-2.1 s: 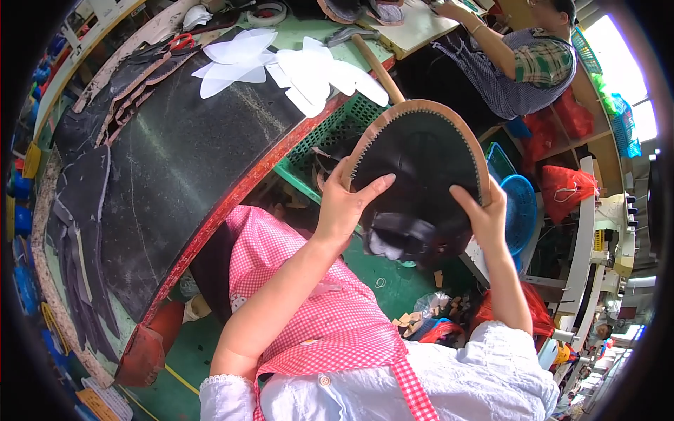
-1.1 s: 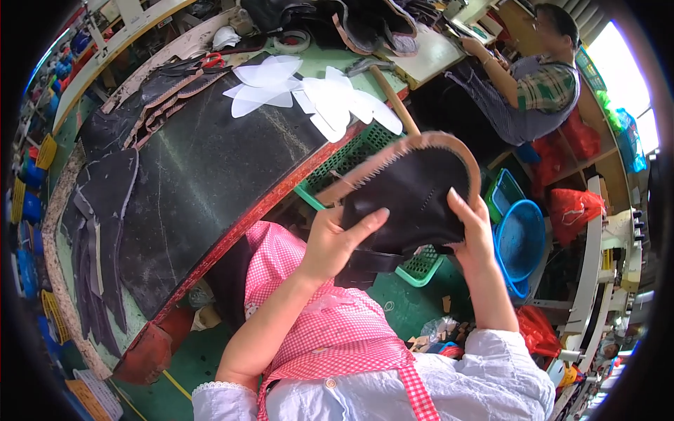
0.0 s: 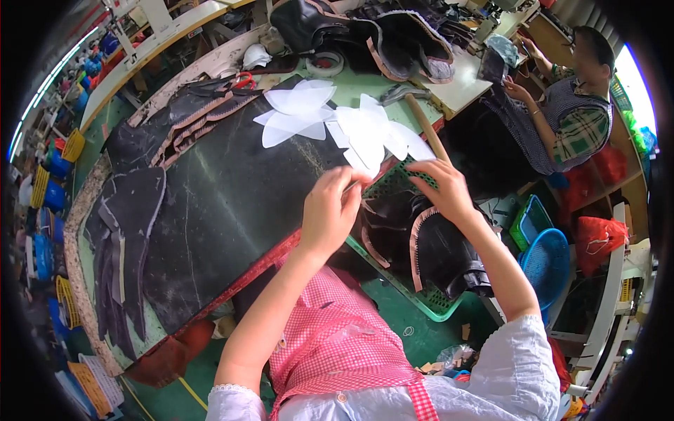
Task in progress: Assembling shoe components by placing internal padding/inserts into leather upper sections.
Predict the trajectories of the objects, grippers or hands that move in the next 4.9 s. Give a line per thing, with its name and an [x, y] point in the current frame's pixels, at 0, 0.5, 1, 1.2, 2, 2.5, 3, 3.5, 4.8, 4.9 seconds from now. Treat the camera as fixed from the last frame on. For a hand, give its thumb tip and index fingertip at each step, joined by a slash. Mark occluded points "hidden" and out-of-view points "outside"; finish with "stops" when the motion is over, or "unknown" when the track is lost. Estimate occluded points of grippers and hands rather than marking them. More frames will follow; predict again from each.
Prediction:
black leather shoe upper with tan edge: [168, 118] [168, 118] [168, 118] [168, 118] [189, 121] [231, 185] [199, 235] [199, 243] stops
white notched heel insert: [363, 142] [364, 146] [409, 30] [357, 76] [320, 153] [260, 80] [297, 173] [241, 201] [245, 224] [246, 229]
left hand: [358, 189]/[364, 179] [364, 193]/[366, 158] [387, 190]/[377, 155] [330, 164]/[328, 140] [161, 132]/[167, 113] [272, 220]/[251, 180] [220, 261]/[224, 245] [206, 210]/[212, 221] [212, 230]/[216, 247] [212, 235]/[215, 252]
right hand: [416, 182]/[414, 168] [378, 134]/[375, 136] [458, 22]/[453, 19] [419, 54]/[405, 61] [340, 155]/[333, 154] [297, 119]/[292, 123] [327, 166]/[325, 170] [267, 172]/[276, 175] [268, 196]/[282, 207] [268, 200]/[280, 210]

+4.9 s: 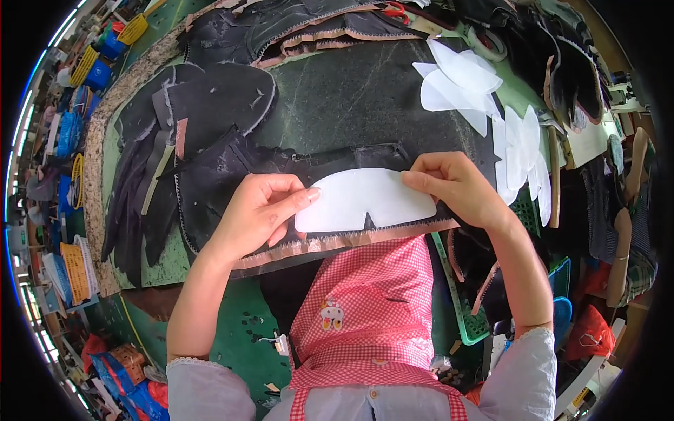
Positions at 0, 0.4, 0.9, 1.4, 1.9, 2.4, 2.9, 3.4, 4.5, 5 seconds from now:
black leather shoe upper with tan edge: [290, 195] [290, 195] [325, 168] [293, 166] [296, 193] [282, 140] [278, 147] stops
white notched heel insert: [364, 199] [364, 200] [374, 163] [368, 178] [363, 191] [334, 111] stops
white half-round toe insert: hidden hidden hidden hidden [471, 68] [463, 63] [452, 60] [464, 71] [209, 232] [218, 237]
left hand: [314, 190]/[307, 211] [318, 206]/[304, 205] [343, 202]/[355, 153] [365, 158]/[362, 136] [334, 253]/[347, 200] [425, 137]/[428, 114] [464, 139]/[468, 90] [467, 119]/[454, 90] [193, 211]/[198, 219] [209, 222]/[205, 233]
right hand: [405, 174]/[408, 188] [399, 189]/[420, 191] [382, 217]/[371, 176] [389, 168]/[392, 145] [444, 148]/[437, 133] [457, 82]/[458, 79] [461, 78]/[458, 76] [537, 53]/[527, 35] [255, 211]/[274, 213] [254, 232]/[269, 218]

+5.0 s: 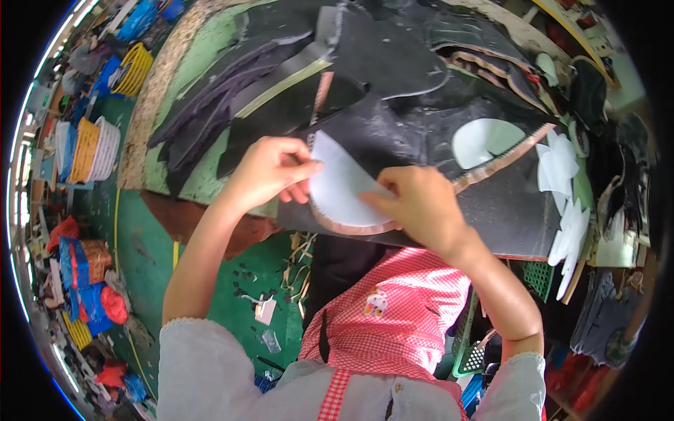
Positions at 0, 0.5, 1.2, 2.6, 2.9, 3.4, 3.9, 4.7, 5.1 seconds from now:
black leather shoe upper with tan edge: [416, 147] [394, 141] [535, 171] [477, 282] [473, 297] [461, 348] [457, 311] [456, 311] [452, 313]
white half-round toe insert: [342, 187] [336, 184] [524, 317] hidden hidden hidden hidden hidden hidden
purple and grey fur lining: [348, 68] [348, 68] [348, 68] [348, 68] [348, 68] [469, 209] [535, 198] [526, 216] [535, 233]
left hand: [318, 167]/[305, 176] [465, 184]/[474, 138] [574, 207]/[565, 175] [471, 245]/[464, 239] [356, 148]/[346, 145] [420, 194]/[415, 187] [481, 242]/[480, 230] [454, 262]/[442, 254] [456, 305]/[476, 280]
right hand: [368, 199]/[382, 193] [365, 281]/[369, 233] [563, 237]/[571, 201] [500, 258]/[516, 238] [510, 263]/[516, 255] [489, 317]/[501, 292] [515, 273]/[527, 258] [523, 293]/[545, 276] [509, 305]/[529, 298]

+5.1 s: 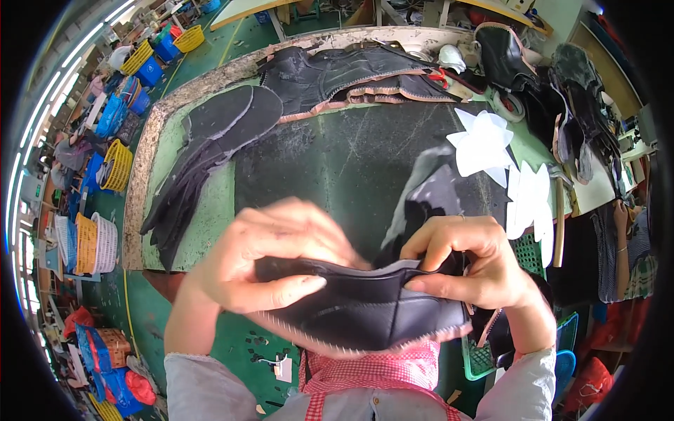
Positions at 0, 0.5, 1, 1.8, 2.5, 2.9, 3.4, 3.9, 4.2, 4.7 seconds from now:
black leather shoe upper with tan edge: [363, 307] [395, 324] [383, 330] [391, 334] [421, 316] [428, 317] [417, 324] [438, 168] [372, 216] [348, 211]
purple and grey fur lining: [421, 216] [448, 204] [435, 222] [431, 243] [429, 231] [439, 230] [434, 237] [429, 130] [379, 180] [392, 193]
left hand: [329, 291]/[342, 268] [344, 300]/[347, 277] [371, 298]/[355, 274] [379, 295]/[384, 276] [413, 278]/[397, 259] [410, 279]/[401, 263] [413, 282]/[399, 266] [283, 152]/[291, 143] [275, 213]/[287, 202] [299, 174]/[277, 151]
right hand: [413, 288]/[436, 277] [441, 294]/[458, 264] [451, 286]/[462, 254] [465, 275]/[479, 256] [464, 270]/[483, 231] [472, 269]/[495, 236] [468, 263]/[483, 208] [489, 196]/[502, 176] [450, 326]/[437, 296] [350, 160]/[363, 138]

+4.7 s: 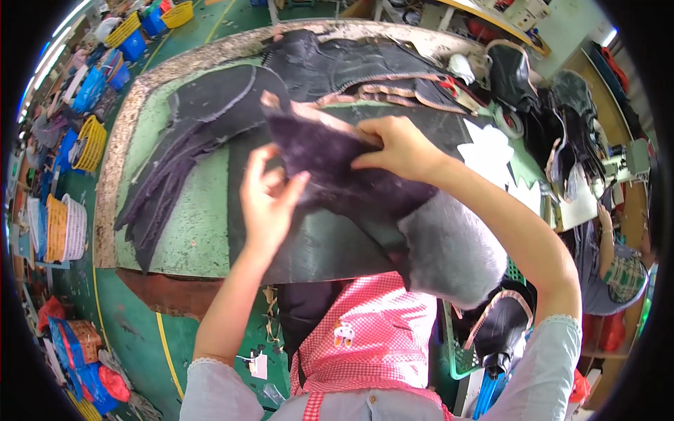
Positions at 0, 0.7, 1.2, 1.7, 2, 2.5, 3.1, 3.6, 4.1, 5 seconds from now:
black leather shoe upper with tan edge: [353, 216] [429, 150] [395, 148] [388, 159] [388, 159] [388, 159] [470, 215] [479, 248] [448, 281] [450, 274]
purple and grey fur lining: [400, 200] [380, 174] [370, 174] [370, 193] [370, 193] [370, 193] [529, 158] [500, 177] [473, 253] [474, 231]
left hand: [305, 173]/[281, 144] [371, 249]/[406, 217] [393, 230]/[400, 197] [405, 271]/[406, 217] [375, 262]/[390, 246] [362, 258]/[391, 242] [467, 244]/[468, 185] [473, 260]/[488, 217] [456, 289]/[469, 253] [440, 297]/[450, 264]
right hand: [360, 161]/[375, 139] [447, 214]/[442, 187] [435, 199]/[443, 183] [406, 214]/[395, 176] [393, 234]/[392, 188] [431, 286]/[428, 230] [532, 221]/[535, 218] [551, 268]/[599, 242] [539, 278]/[562, 274] [515, 286]/[534, 269]

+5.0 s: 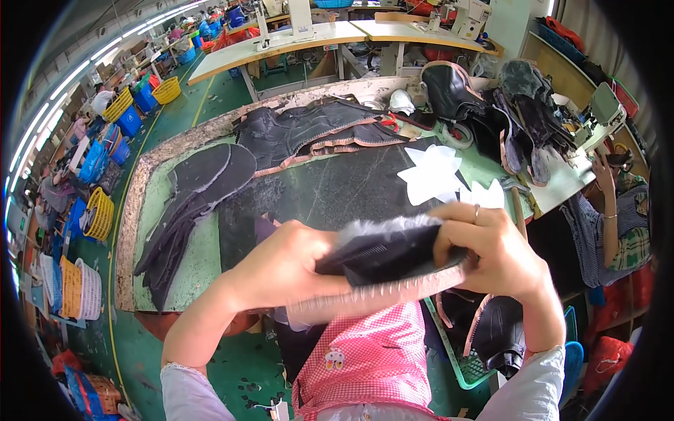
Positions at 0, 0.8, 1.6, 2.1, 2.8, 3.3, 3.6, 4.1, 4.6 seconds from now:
black leather shoe upper with tan edge: [384, 276] [366, 226] [375, 272] [353, 250] [396, 233] [348, 275] [330, 274] [537, 322] [503, 318]
purple and grey fur lining: [384, 234] [362, 121] [337, 189] [345, 246] [338, 232] [337, 233] [327, 246] hidden hidden
left hand: [355, 287]/[360, 261] [332, 229]/[332, 197] [325, 243]/[315, 221] [303, 263]/[290, 258] [325, 315]/[322, 257] [301, 291]/[313, 275] [273, 273]/[269, 254] [498, 399]/[505, 393] unknown
right hand: [441, 272]/[447, 250] [403, 265]/[403, 204] [410, 266]/[409, 233] [388, 279]/[375, 262] [359, 289]/[328, 262] [368, 283]/[356, 240] [399, 269]/[402, 253] [556, 312]/[550, 313] [537, 294]/[539, 291]

